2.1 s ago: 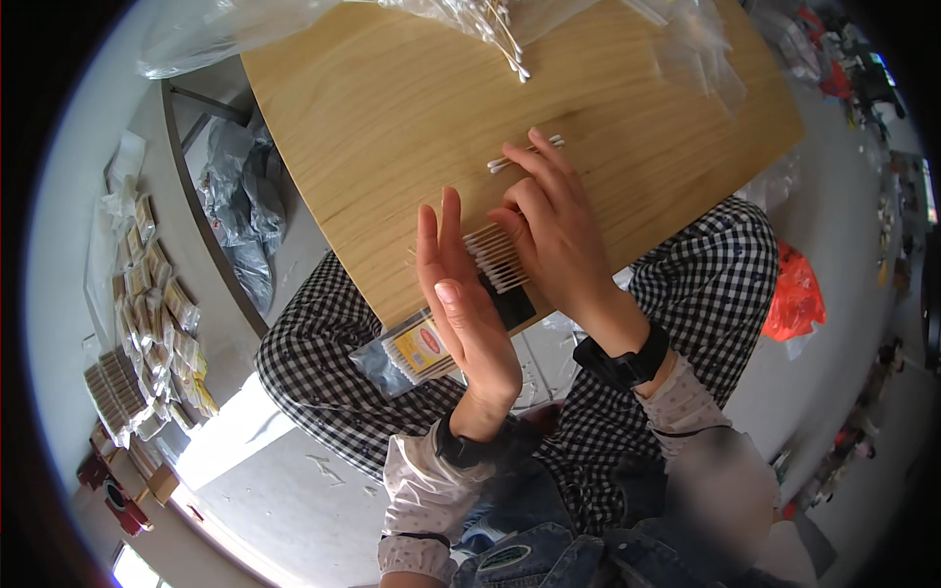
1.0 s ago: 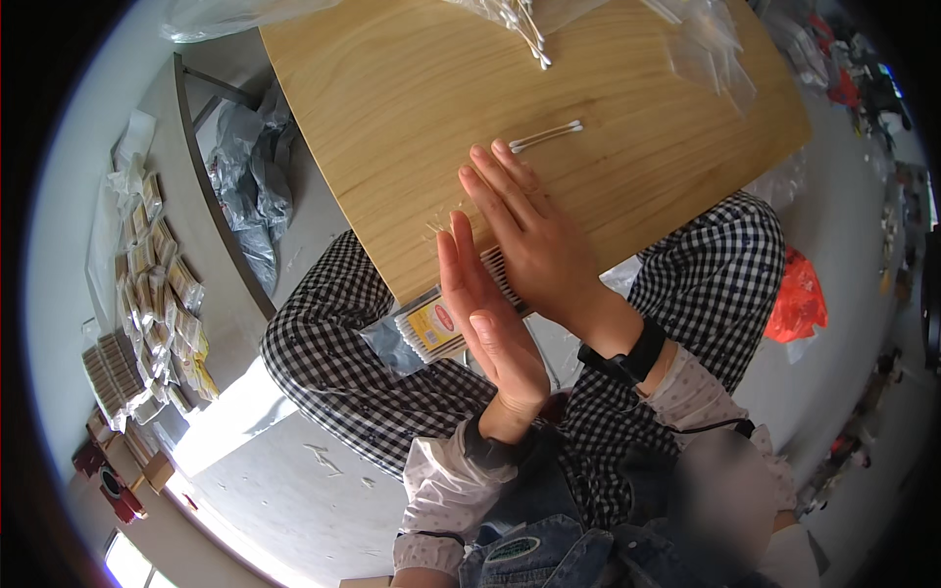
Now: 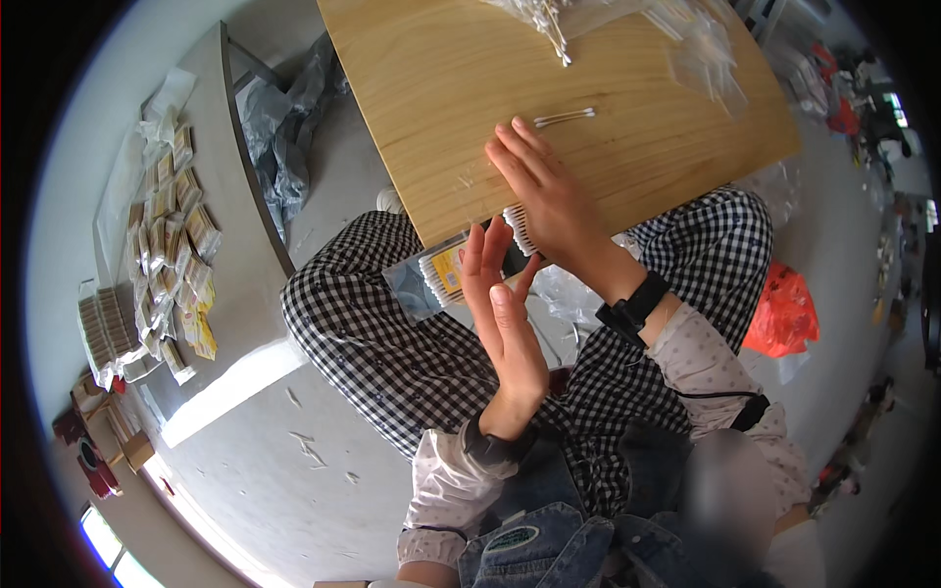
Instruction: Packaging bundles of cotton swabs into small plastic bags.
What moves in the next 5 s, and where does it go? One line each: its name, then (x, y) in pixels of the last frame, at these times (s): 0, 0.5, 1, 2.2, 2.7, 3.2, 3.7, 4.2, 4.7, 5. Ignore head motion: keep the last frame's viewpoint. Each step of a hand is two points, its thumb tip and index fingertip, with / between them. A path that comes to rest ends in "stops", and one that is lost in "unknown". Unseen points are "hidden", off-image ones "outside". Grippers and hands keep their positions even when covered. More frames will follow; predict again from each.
first bundle of cotton swabs: (529, 228) (523, 232) (505, 250) (463, 268) stops
second bundle of cotton swabs: hidden hidden hidden hidden hidden hidden (548, 132) (551, 129) (554, 122) (544, 113)
pair of cotton swabs: (565, 116) (565, 116) (565, 116) (565, 116) (565, 116) (573, 148) hidden hidden hidden hidden
left hand: (487, 286)/(473, 225) (416, 225)/(421, 256) (413, 230)/(434, 254) (399, 235)/(419, 268) (360, 249)/(370, 261) (551, 48)/(517, 36) (537, 145)/(534, 132) outside (536, 71)/(538, 65) (522, 127)/(524, 112)
right hand: (522, 184)/(497, 144) (518, 188)/(496, 145) (504, 206)/(479, 161) (526, 197)/(490, 156) (538, 160)/(528, 124) (582, 144)/(582, 141) (569, 138)/(567, 128) (566, 132)/(564, 132) (565, 133)/(564, 133) (573, 138)/(574, 134)

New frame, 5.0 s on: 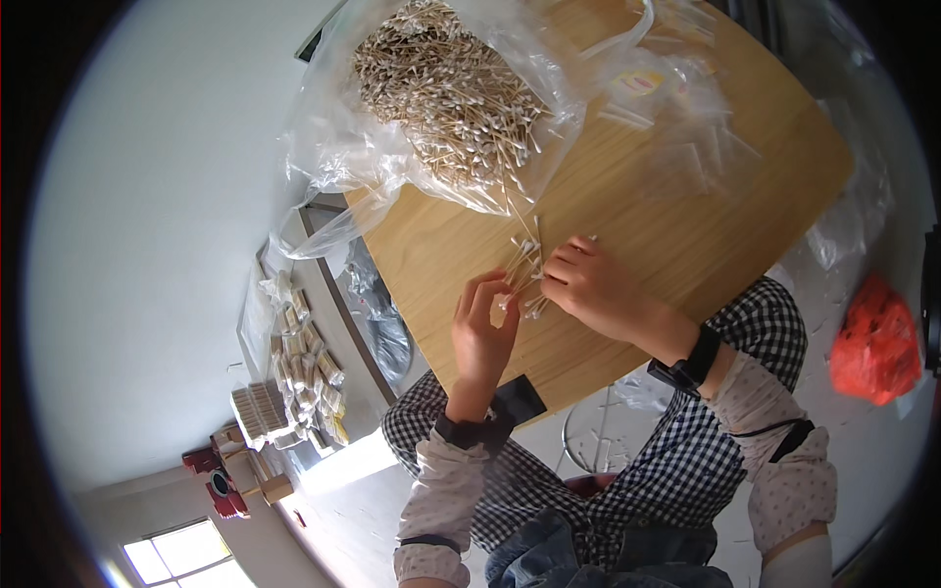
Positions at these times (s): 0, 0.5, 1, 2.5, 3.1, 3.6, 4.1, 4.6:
second bundle of cotton swabs: (529, 279) (547, 283) (542, 294) (550, 296) (550, 292) (540, 263) (547, 288) hidden
left hand: (516, 296)/(510, 287) (540, 285)/(534, 269) (544, 249)/(564, 229) (533, 325)/(528, 275) (566, 333)/(528, 280) (596, 287)/(525, 240) (595, 313)/(517, 270) unknown
right hand: (559, 294)/(560, 290) (566, 275)/(548, 261) (567, 284)/(555, 276) (572, 321)/(572, 307) (589, 294)/(591, 297) (609, 249)/(607, 231) (585, 284)/(577, 270) (611, 266)/(614, 270)

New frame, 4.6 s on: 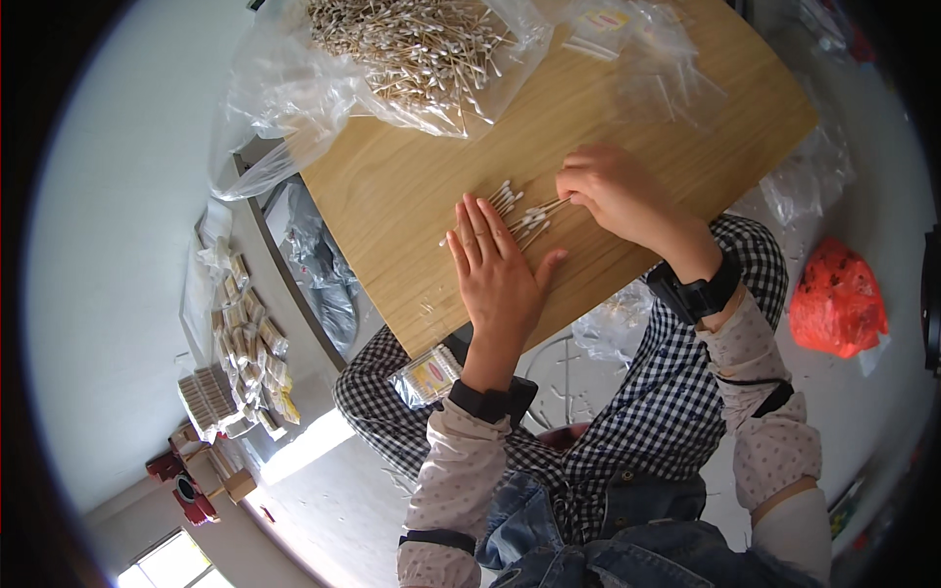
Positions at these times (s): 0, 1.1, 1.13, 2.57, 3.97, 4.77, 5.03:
second bundle of cotton swabs: hidden (506, 212) (507, 212) (505, 238) (512, 237) (513, 237) hidden
right hand: (579, 193)/(584, 196) (561, 182)/(562, 167) (563, 182)/(565, 166) (523, 162)/(504, 150) (549, 148)/(516, 141) (554, 201)/(542, 179) (560, 227)/(550, 213)

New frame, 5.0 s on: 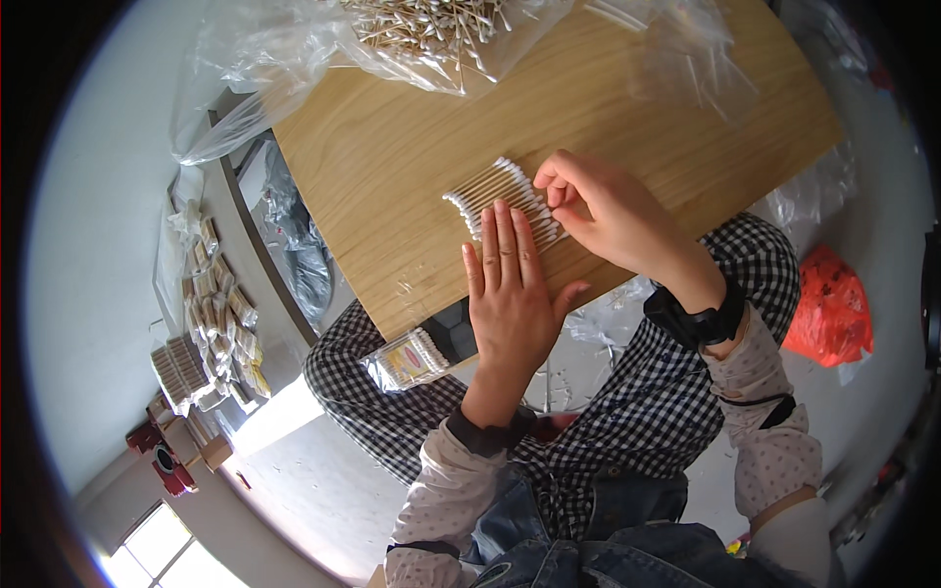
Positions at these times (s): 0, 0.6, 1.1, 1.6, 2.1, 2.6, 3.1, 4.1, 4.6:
second bundle of cotton swabs: hidden hidden hidden (506, 205) (509, 195) (501, 205) (502, 212) (512, 233) (491, 241)
single cotton swab: hidden (523, 209) (525, 204) (576, 183) (566, 191) hidden hidden hidden hidden
right hand: (561, 204)/(550, 187) (553, 209)/(547, 194) (552, 198)/(547, 180) (598, 184)/(590, 167) (605, 187)/(594, 181) (642, 319)/(632, 301) (564, 156)/(548, 123) (578, 269)/(572, 222) (571, 223)/(539, 178)

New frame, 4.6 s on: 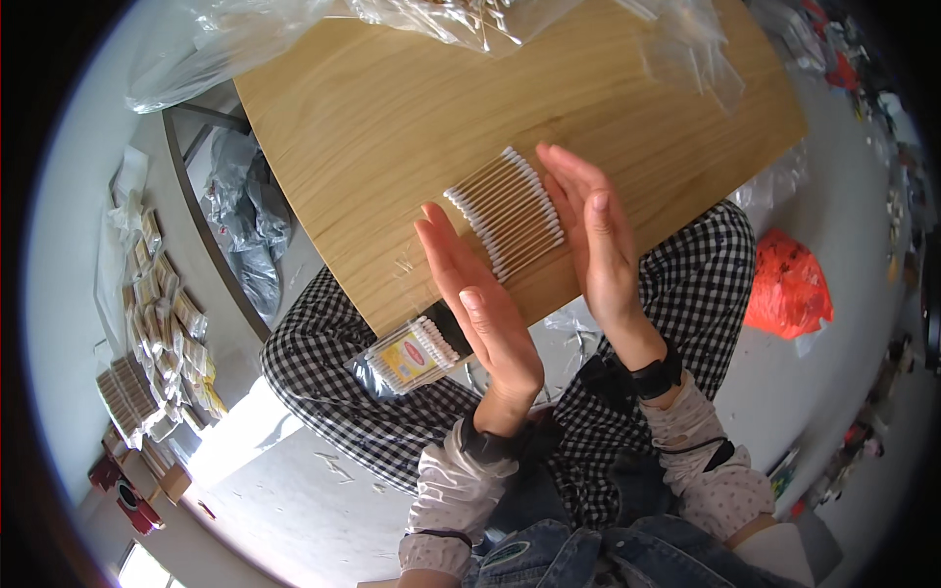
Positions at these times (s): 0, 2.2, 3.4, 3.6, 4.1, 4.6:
right hand: (603, 190)/(554, 148) (579, 195)/(561, 200) (564, 187)/(546, 180) (562, 185)/(542, 177) (556, 186)/(542, 176) (508, 155)/(508, 150)

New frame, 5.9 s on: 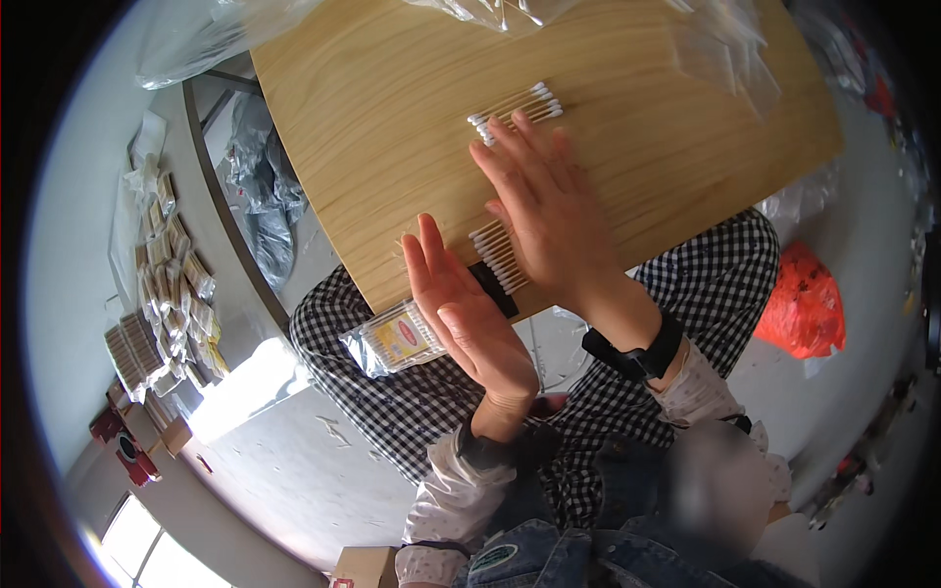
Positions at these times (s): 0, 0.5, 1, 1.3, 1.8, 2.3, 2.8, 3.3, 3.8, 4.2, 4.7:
second bundle of cotton swabs: (510, 251) (526, 241) (526, 241) (528, 235) (526, 234) (533, 226) (522, 235) (522, 235) (522, 235) (522, 235) (524, 248)
single cotton swab: hidden hidden hidden hidden hidden (547, 246) (617, 317) hidden hidden hidden hidden
single cotton swab: hidden hidden hidden hidden hidden hidden hidden (525, 128) (510, 173) (504, 205) (511, 218)
left hand: (434, 303)/(406, 231) (558, 342)/(538, 290) (530, 314)/(486, 260) (605, 323)/(562, 250) (601, 314)/(550, 250) (602, 308)/(553, 238) (519, 239)/(464, 168) (479, 148)/(482, 136) (469, 186)/(469, 181) (378, 249)/(387, 189) (431, 277)/(419, 201)
right hand: (493, 201)/(481, 146) (547, 184)/(528, 129) (593, 181)/(573, 143) (597, 179)/(589, 151) (535, 239)/(531, 225) (566, 258)/(543, 238) (621, 339)/(589, 257) (637, 323)/(617, 306) (638, 308)/(631, 293) (644, 189)/(601, 159) (588, 187)/(544, 149)

